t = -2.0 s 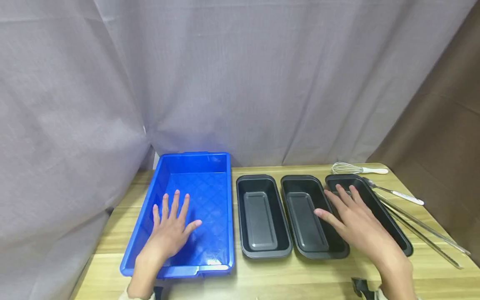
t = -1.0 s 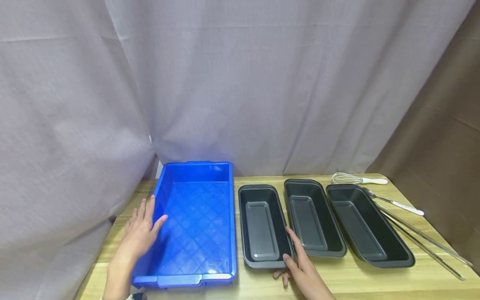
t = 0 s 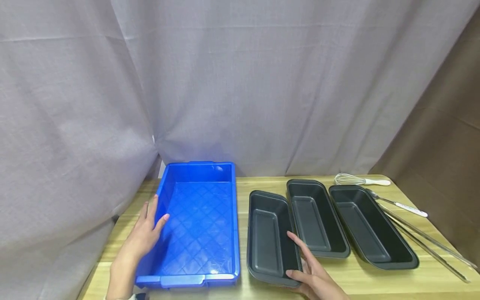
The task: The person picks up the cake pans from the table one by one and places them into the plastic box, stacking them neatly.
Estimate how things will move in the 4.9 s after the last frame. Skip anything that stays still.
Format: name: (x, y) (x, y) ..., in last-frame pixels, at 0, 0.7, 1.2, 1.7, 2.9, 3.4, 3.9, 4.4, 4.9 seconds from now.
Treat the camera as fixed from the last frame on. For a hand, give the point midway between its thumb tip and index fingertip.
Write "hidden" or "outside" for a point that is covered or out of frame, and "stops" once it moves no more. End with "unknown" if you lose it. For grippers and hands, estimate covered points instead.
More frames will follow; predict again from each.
dark metal loaf pan: (273, 238) (232, 209) (206, 212) (192, 213) stops
right hand: (293, 248) (256, 220) (229, 218) (213, 219) (214, 220) (215, 226) (218, 214) (309, 209) (346, 227)

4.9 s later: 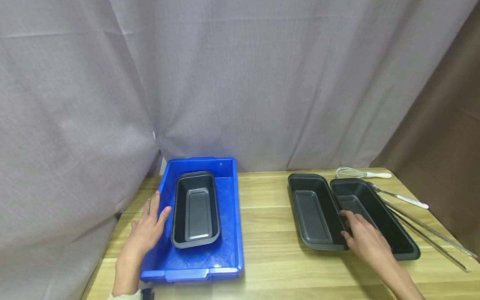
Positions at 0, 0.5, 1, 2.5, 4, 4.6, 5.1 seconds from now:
dark metal loaf pan: (317, 212) (304, 211) (301, 212) (292, 211) (216, 205) (202, 207) (197, 202)
right hand: (347, 221) (331, 219) (327, 221) (314, 219) (238, 214) (222, 214) (217, 210)

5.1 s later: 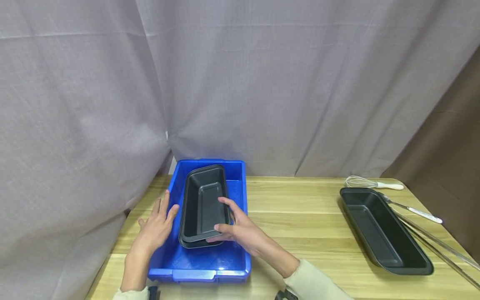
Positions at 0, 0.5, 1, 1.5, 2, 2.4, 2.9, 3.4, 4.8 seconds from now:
right hand: (225, 212) (220, 212) (217, 218) (221, 218) (227, 225) (225, 219) (259, 215) (316, 210) (410, 234)

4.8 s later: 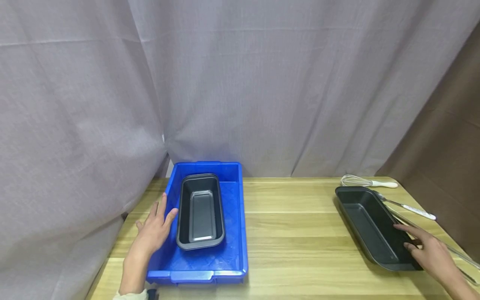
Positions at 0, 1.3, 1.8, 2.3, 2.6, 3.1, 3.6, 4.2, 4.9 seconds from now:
dark metal loaf pan: (378, 227) (347, 222) (347, 221) (324, 215) (310, 211) (279, 203) (252, 199) (221, 201) (203, 204)
right hand: (404, 231) (373, 228) (371, 230) (346, 228) (332, 226) (303, 221) (272, 217) (239, 216) (220, 216)

